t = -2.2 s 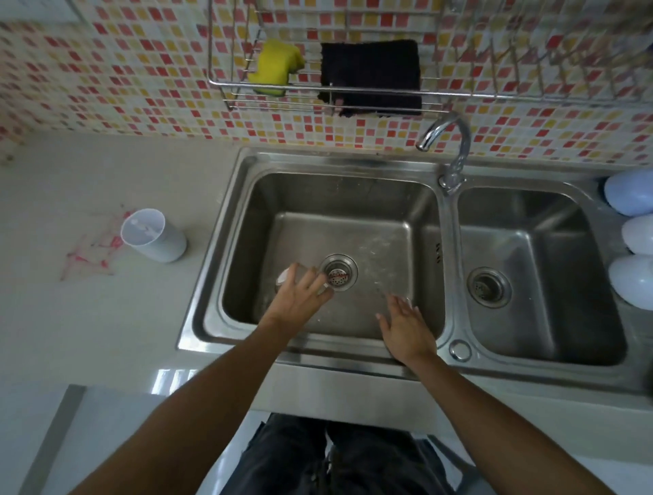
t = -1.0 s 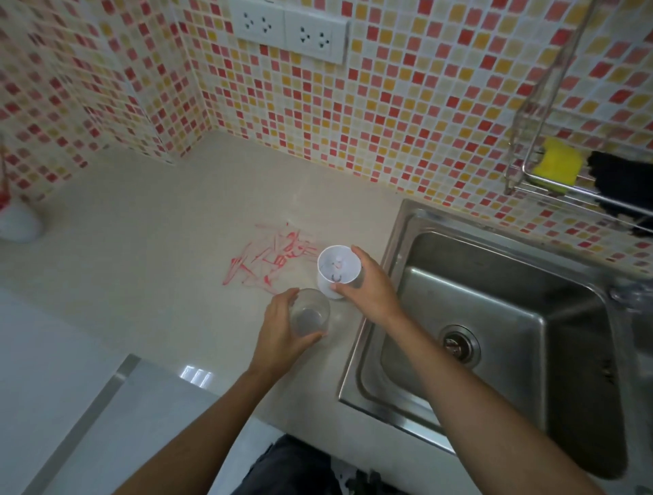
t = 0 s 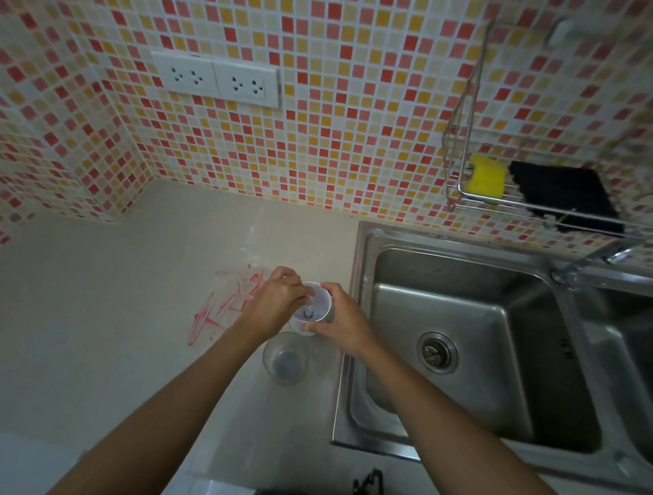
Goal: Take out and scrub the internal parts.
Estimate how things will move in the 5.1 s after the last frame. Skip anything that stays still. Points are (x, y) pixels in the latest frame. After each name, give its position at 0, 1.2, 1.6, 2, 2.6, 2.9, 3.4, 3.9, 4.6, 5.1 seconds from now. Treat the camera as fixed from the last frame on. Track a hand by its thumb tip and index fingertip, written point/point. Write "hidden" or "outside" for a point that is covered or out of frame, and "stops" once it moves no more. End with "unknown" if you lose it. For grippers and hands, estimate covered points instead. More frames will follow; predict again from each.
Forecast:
small white plastic tube: (309, 301) (308, 277) (394, 247) (442, 245) (500, 271) (511, 279) (521, 286) (516, 292) (520, 284) (509, 284)
yellow and green sponge: (486, 178) (486, 178) (486, 178) (482, 169) (541, 268) (548, 273) (561, 284) (551, 288) (553, 283) (554, 291)
left hand: (300, 308)/(306, 305) (306, 272)/(307, 271) (381, 235)/(384, 232) (428, 244)/(427, 236) (507, 272)/(506, 270) (526, 280)/(518, 276) (536, 284)/(530, 286) (533, 291)/(527, 299) (533, 286)/(525, 276) (530, 285)/(525, 283)
right hand: (297, 328)/(317, 286) (329, 306)/(348, 250) (474, 172)/(469, 165) (478, 176)/(484, 156) (531, 283)/(539, 254) (537, 287)/(538, 260) (548, 298)/(557, 268) (545, 301)/(542, 283) (544, 300)/(552, 273) (540, 307)/(551, 275)

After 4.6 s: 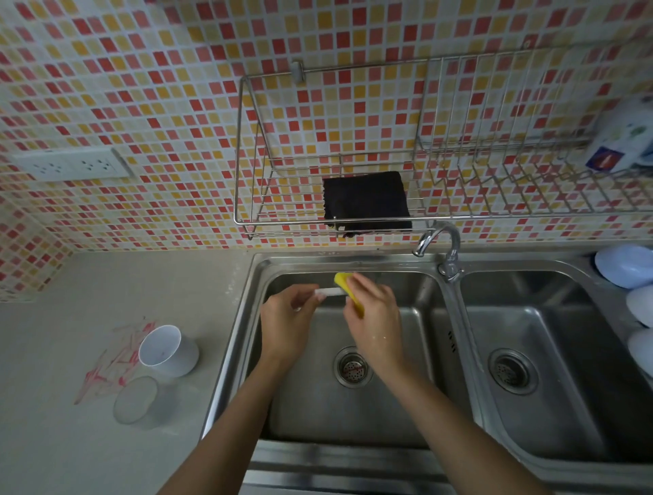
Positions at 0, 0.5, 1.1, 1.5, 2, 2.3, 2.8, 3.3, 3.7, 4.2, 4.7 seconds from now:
small white plastic tube: (329, 292) (311, 296) (265, 308) (245, 310) (279, 282) (302, 282) (340, 293) (345, 283) (345, 289) (361, 287) (388, 290)
yellow and green sponge: (347, 287) (328, 295) (282, 306) (270, 304) (290, 282) (315, 285) (353, 288) (364, 273) (357, 280) (380, 285) (453, 278)
left hand: (321, 294)/(318, 285) (310, 294)/(312, 292) (257, 295)/(265, 310) (242, 317)/(245, 307) (280, 282)/(285, 283) (302, 281)/(310, 291) (329, 284)/(332, 302) (337, 290)/(336, 284) (345, 289)/(348, 289) (351, 288)/(354, 289) (384, 286)/(387, 283)
right hand: (350, 304)/(350, 276) (329, 312)/(328, 281) (283, 315)/(277, 297) (272, 316)/(264, 295) (288, 299)/(286, 271) (316, 302)/(314, 279) (356, 297)/(347, 280) (365, 282)/(362, 258) (360, 300)/(358, 273) (381, 298)/(383, 270) (444, 277)/(456, 267)

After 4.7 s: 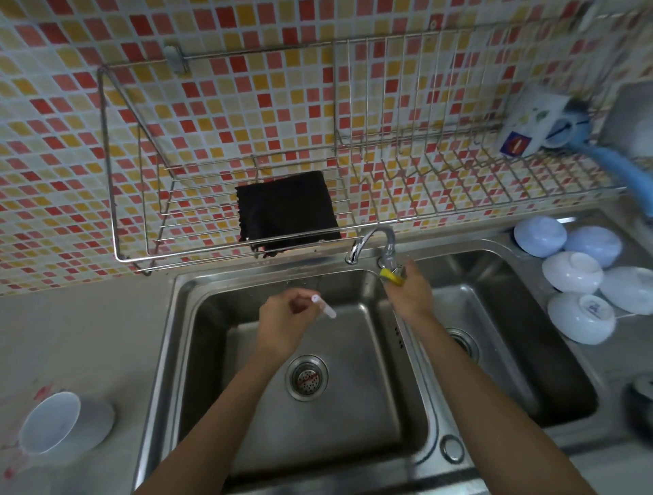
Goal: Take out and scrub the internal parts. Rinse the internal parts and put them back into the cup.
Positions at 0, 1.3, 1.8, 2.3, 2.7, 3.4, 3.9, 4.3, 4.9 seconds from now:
small white plastic tube: (324, 306) (353, 283) (298, 315) (260, 355) (267, 354) (268, 353) (262, 372) (230, 376) (6, 424)
yellow and green sponge: (392, 276) (401, 319) (358, 318) (348, 311) (353, 310) (392, 284) (350, 342) (269, 292) (180, 219)
left hand: (320, 303)/(322, 299) (355, 279)/(353, 272) (295, 313)/(295, 306) (255, 355)/(254, 347) (262, 354)/(259, 342) (260, 352)/(258, 345) (260, 380)/(261, 369) (222, 377)/(222, 372) (8, 424)/(13, 414)
right hand: (383, 277)/(393, 264) (410, 316)/(404, 295) (347, 299)/(348, 296) (337, 290)/(331, 296) (343, 283)/(339, 297) (388, 261)/(382, 262) (343, 349)/(349, 340) (258, 299)/(265, 273) (181, 220)/(181, 208)

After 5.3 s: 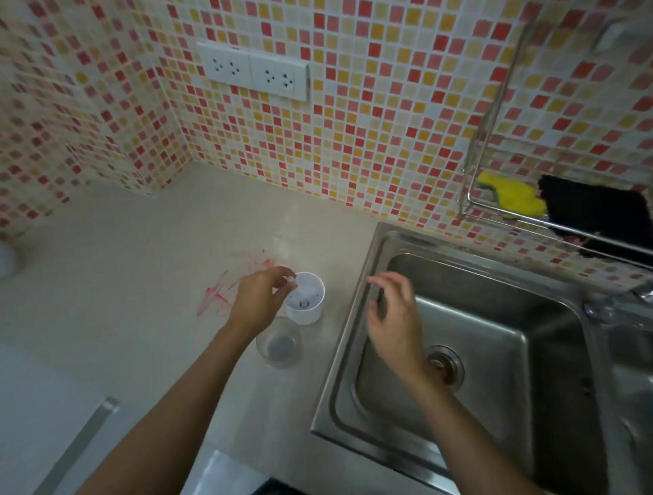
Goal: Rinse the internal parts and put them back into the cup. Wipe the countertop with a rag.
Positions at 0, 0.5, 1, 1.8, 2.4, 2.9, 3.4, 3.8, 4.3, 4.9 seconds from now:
clear plastic cup body: (280, 343) (280, 343) (280, 343) (276, 330) (273, 343) (276, 344) hidden hidden hidden hidden
white cylindrical cup top: (304, 297) (304, 295) (308, 294) (300, 320) (287, 319) (284, 320) (291, 319) stops
black rag: (599, 218) (599, 218) (599, 218) (599, 218) (599, 218) (599, 218) (599, 218) (599, 218) (585, 205) (557, 219)
left hand: (292, 283)/(292, 277) (289, 278)/(292, 279) (290, 305)/(296, 300) (292, 354)/(288, 307) (295, 348)/(290, 305) (286, 344)/(290, 304) (352, 269)/(334, 227) (535, 225)/(522, 172) (533, 223)/(518, 172) (395, 287)/(369, 237)
right hand: (373, 304)/(371, 278) (296, 318)/(306, 279) (291, 320)/(309, 281) (306, 343)/(304, 282) (269, 337)/(297, 291) (263, 337)/(295, 288) (386, 290)/(418, 255) (572, 204)/(599, 175) (601, 209)/(604, 214) (584, 239)/(585, 209)

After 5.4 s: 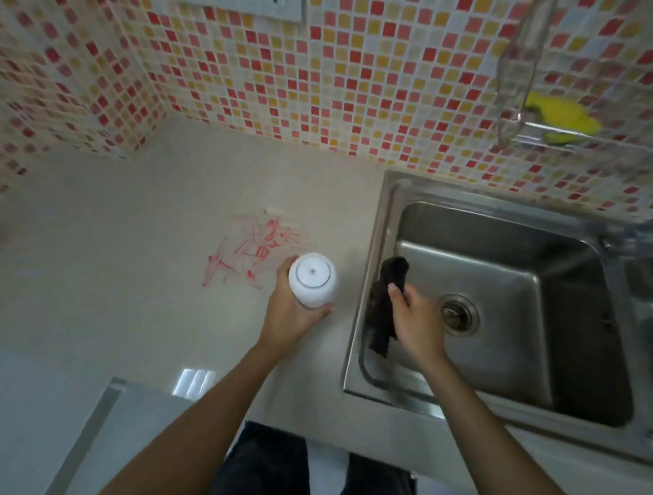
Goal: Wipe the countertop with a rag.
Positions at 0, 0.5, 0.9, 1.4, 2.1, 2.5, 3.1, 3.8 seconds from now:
clear plastic cup body: hidden hidden (144, 212) (130, 220) (178, 236) (183, 238) stops
white cylindrical cup top: (313, 280) (242, 235) (139, 176) (127, 187) (175, 204) (174, 204) (179, 208) (179, 208)
black rag: (386, 303) (354, 312) (256, 242) (240, 299) (278, 315) (340, 224) (308, 194) (329, 256)
left hand: (335, 312)/(304, 263) (272, 265)/(245, 229) (182, 201)/(144, 181) (165, 206)/(129, 189) (206, 222)/(173, 207) stops
right hand: (392, 284)/(390, 299) (321, 313)/(331, 284) (221, 247)/(222, 227) (194, 302)/(204, 275) (234, 304)/(253, 278) (296, 214)/(315, 198) (267, 185)/(287, 170) (287, 243)/(302, 222)

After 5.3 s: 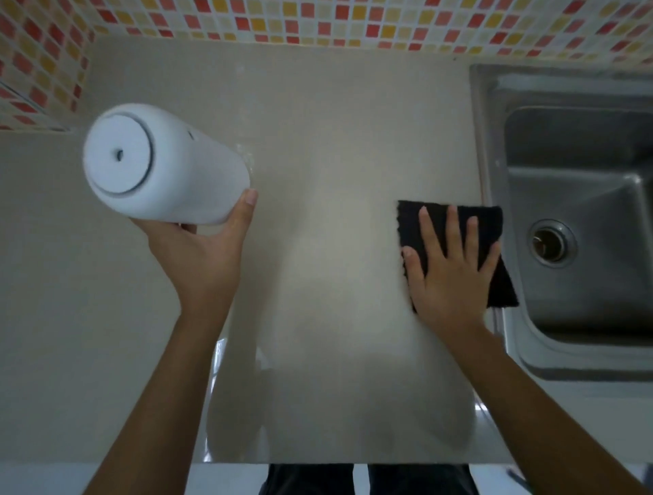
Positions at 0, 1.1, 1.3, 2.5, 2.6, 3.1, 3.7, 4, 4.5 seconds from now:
clear plastic cup body: (196, 228) (335, 228) (348, 239) hidden hidden hidden hidden hidden hidden
white cylindrical cup top: (165, 165) (332, 176) (352, 191) (372, 211) stops
black rag: (455, 255) (462, 307) (478, 219) outside outside outside outside outside outside
left hand: (247, 187)/(161, 171) (377, 211)/(299, 167) (387, 229)/(322, 177) outside/(652, 126) outside outside outside outside outside
right hand: (415, 250)/(433, 213) (422, 306)/(441, 266) (445, 207)/(468, 179) outside outside outside outside outside outside

